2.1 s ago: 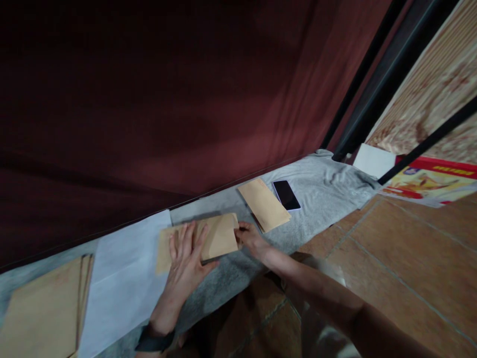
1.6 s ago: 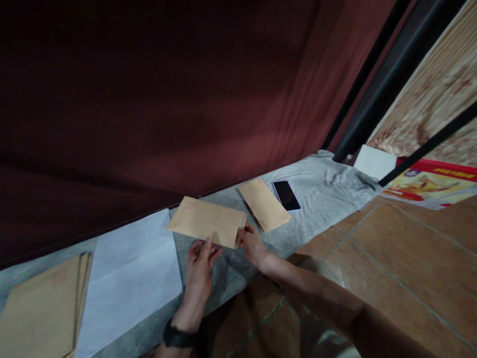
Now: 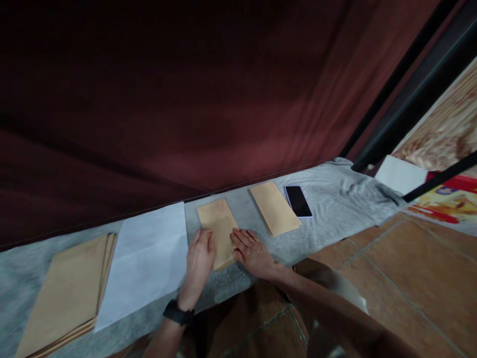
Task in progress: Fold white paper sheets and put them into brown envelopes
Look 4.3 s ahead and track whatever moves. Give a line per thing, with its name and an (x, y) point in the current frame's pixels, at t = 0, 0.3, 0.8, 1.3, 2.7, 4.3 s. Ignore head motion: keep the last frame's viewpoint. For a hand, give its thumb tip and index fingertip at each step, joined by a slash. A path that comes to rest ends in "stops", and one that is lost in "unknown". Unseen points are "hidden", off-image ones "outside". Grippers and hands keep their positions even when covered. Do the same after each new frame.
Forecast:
left hand: (212, 237)/(213, 233) (227, 213)/(224, 201) (231, 229)/(232, 216) (232, 265)/(235, 247) (227, 284)/(224, 262) (231, 288)/(221, 265)
right hand: (235, 252)/(231, 236) (234, 253)/(230, 237) (238, 252)/(231, 238) (247, 255)/(236, 246) (250, 265)/(244, 247) (236, 277)/(231, 259)

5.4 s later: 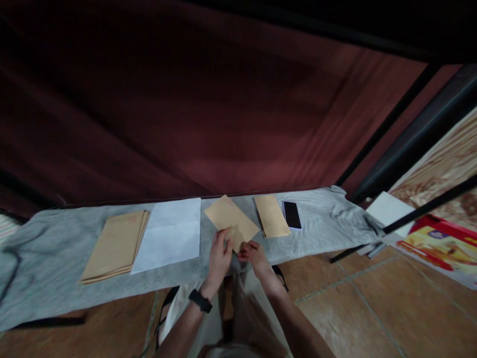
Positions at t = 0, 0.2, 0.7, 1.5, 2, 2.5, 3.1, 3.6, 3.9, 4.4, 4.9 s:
brown envelope: (232, 222) (229, 231) (229, 227) (226, 230) (226, 231) (227, 228) stops
left hand: (231, 238)/(231, 229) (238, 249)/(238, 233) (241, 235)/(244, 227) (233, 221)/(233, 212) (230, 222)/(229, 213) (229, 269)/(234, 252) (227, 275)/(230, 258) (232, 257)/(235, 241) (235, 228)/(235, 218) (234, 227)/(237, 217) (241, 259)/(245, 244)
right hand: (241, 241)/(242, 250) (240, 247)/(243, 255) (234, 245)/(233, 256) (233, 260)/(232, 244) (240, 258)/(240, 243) (245, 257)/(243, 243) (227, 259)/(226, 245) (241, 254)/(241, 238) (239, 254)/(240, 239) (240, 253)/(240, 237) (245, 251)/(242, 238)

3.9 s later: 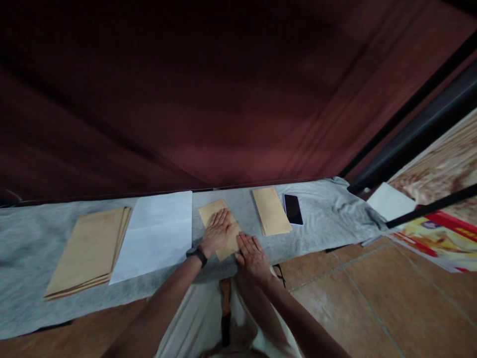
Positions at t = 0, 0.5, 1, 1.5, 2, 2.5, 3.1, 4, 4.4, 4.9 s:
left hand: (231, 226)/(231, 214) (230, 224)/(233, 213) (239, 261)/(243, 244) (236, 275)/(237, 255) (228, 280)/(229, 258) (227, 281)/(228, 259) (228, 281)/(228, 259) (242, 259)/(244, 242) (241, 267)/(243, 250) (243, 268)/(246, 249)
right hand: (236, 255)/(237, 238) (237, 253)/(237, 237) (243, 251)/(240, 237) (238, 260)/(235, 245) (245, 257)/(244, 241) (237, 262)/(235, 247) (247, 246)/(245, 241) unknown

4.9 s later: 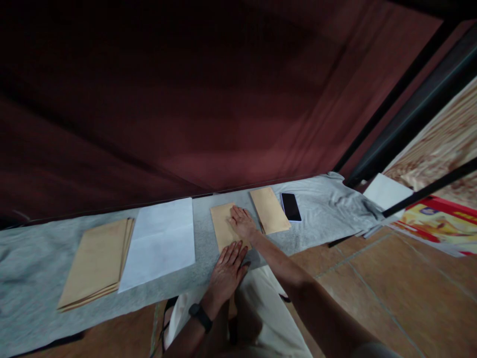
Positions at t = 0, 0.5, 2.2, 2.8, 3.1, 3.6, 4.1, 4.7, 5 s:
brown envelope: (229, 228) (228, 226) (250, 214) (268, 208) stops
white paper sheet: (161, 241) (161, 241) (161, 241) (161, 241) (161, 241) (161, 241) (160, 241) (163, 243) (191, 247)
left hand: (246, 267)/(247, 249) (245, 269)/(242, 248) (253, 239)/(250, 238) (269, 227)/(264, 225) (266, 228)/(261, 224) (211, 261)/(208, 248) (184, 275)/(183, 262) (175, 272)/(183, 261) (211, 275)/(219, 267)
right hand: (231, 221)/(230, 211) (241, 255)/(238, 240) (271, 231)/(274, 233) (288, 223)/(291, 225) (290, 223)/(293, 225) (267, 244)/(266, 240) (240, 251)/(237, 249) (239, 251)/(237, 250) (242, 244)/(238, 245)

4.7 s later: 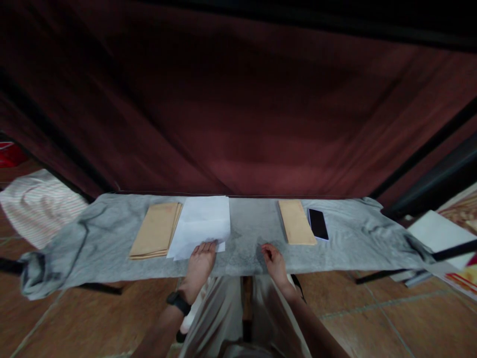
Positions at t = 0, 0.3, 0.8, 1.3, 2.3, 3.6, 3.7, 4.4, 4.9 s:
white paper sheet: (204, 226) (227, 234) (258, 238) (254, 241) (252, 236) (249, 240) (249, 241) (253, 235) (254, 244)
left hand: (210, 252)/(215, 246) (239, 263)/(246, 259) (266, 271)/(265, 260) (228, 242)/(230, 232) (251, 244)/(253, 229) (244, 222)/(241, 212) (244, 221)/(241, 212) (229, 269)/(246, 260) (233, 264)/(234, 260)
right hand: (264, 251)/(261, 250) (268, 244)/(263, 245) (280, 250)/(277, 250) (276, 248)/(273, 245) (255, 240)/(254, 229) (257, 217)/(259, 210) (259, 217)/(262, 209) (276, 275)/(273, 254) (282, 265)/(277, 266)

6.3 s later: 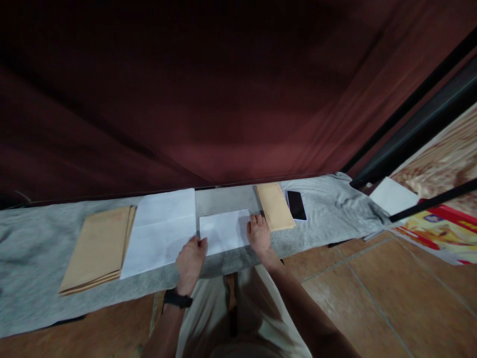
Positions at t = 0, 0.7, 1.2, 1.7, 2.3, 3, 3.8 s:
left hand: (204, 241)/(200, 245) (221, 237)/(218, 229) (225, 237)/(225, 222) (224, 236)/(224, 222) (218, 237)/(210, 223) (222, 253)/(218, 237) (218, 259)/(213, 242)
right hand: (250, 224)/(249, 219) (233, 238)/(233, 225) (231, 231)/(229, 221) (226, 229)/(225, 218) (242, 226)/(244, 214) (240, 227)/(243, 214) (245, 250)/(247, 233)

